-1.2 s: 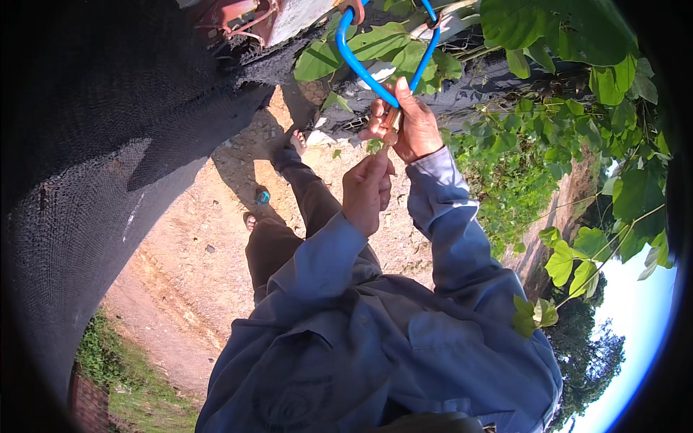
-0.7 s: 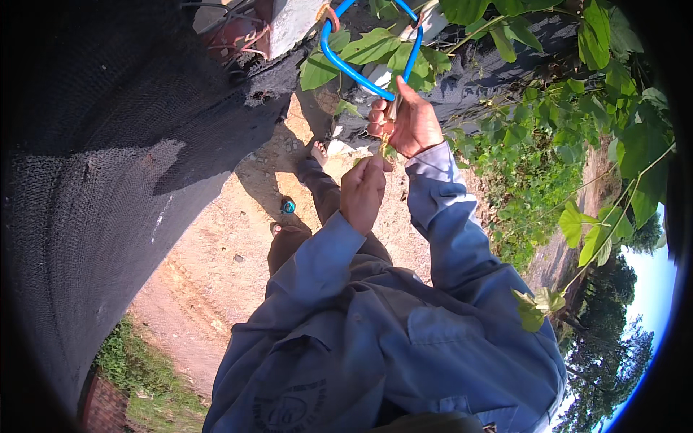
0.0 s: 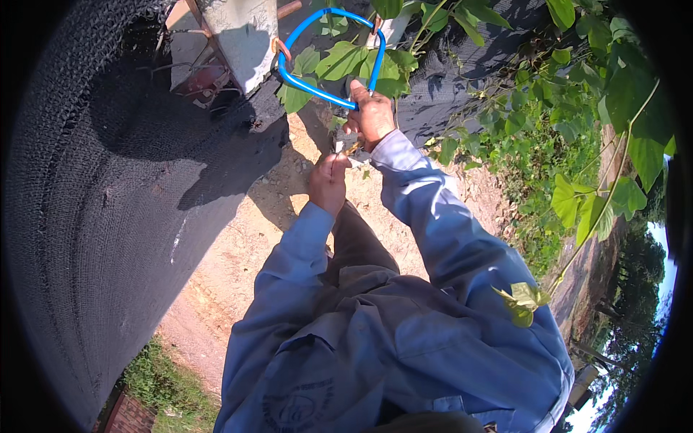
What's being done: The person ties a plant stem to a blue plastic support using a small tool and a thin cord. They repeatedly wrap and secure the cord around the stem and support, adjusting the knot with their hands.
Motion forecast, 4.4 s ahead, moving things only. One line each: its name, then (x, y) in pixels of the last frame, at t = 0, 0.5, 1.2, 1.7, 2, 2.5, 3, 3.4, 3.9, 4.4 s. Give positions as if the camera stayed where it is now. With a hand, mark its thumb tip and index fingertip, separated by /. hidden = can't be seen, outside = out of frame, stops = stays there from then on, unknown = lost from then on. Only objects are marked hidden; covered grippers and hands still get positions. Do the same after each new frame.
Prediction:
blue cable lock: (321, 94) (323, 90) (333, 94) (331, 95) (337, 97) (337, 87) (329, 87) (336, 94) (320, 79) (310, 63)
keys on a yellowish cord: (350, 149) (364, 156) (366, 134) (366, 141) (366, 152) (388, 129) (391, 128) (398, 128) hidden hidden
left hand: (343, 155)/(346, 164) (361, 174)/(367, 183) (365, 137)/(378, 143) (363, 142)/(378, 153) (359, 147)/(360, 141) (379, 76)/(392, 88) (364, 79)/(396, 69) (388, 83)/(401, 79) (368, 76)/(376, 83) (371, 81)/(367, 68)
right hand: (355, 82)/(354, 102) (364, 76)/(363, 104) (364, 79)/(364, 106) (359, 83)/(353, 106) (366, 132)/(364, 132) (380, 134)/(386, 138) (389, 135)/(391, 136) (397, 138)/(403, 139) (366, 137)/(375, 138) (362, 123)/(369, 122)

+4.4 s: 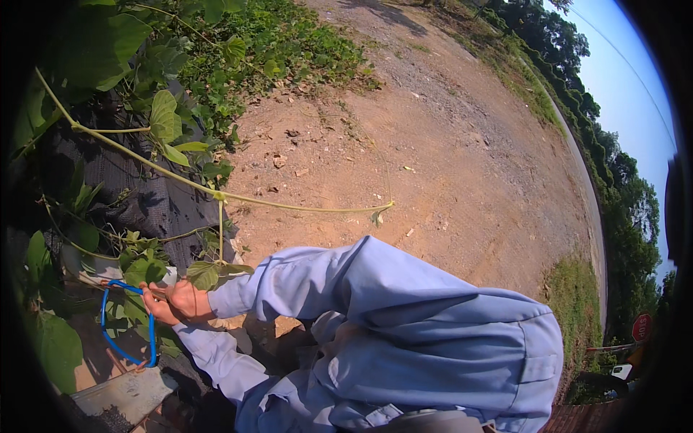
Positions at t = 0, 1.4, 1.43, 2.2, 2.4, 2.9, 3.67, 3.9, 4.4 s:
blue cable lock: (152, 333) (170, 321) (169, 321) (165, 322) (156, 321) (164, 322) (174, 320) stops
keys on a yellowish cord: hidden (209, 279) (209, 276) (209, 307) (212, 309) (211, 311) (185, 290) stops
left hand: (155, 282)/(145, 284) (167, 278)/(178, 280) (167, 278)/(178, 280) (169, 281)/(178, 285) (168, 281)/(176, 287) (173, 281)/(181, 287) (165, 279)/(175, 279) (172, 273)/(183, 276) (169, 275)/(183, 279)
right hand: (183, 304)/(181, 297) (224, 264)/(223, 262) (223, 263)/(222, 260) (210, 297)/(221, 309) (223, 303)/(231, 315) (226, 313)/(239, 319) (189, 292)/(193, 288) (194, 292)/(196, 288) (194, 296)/(196, 292)

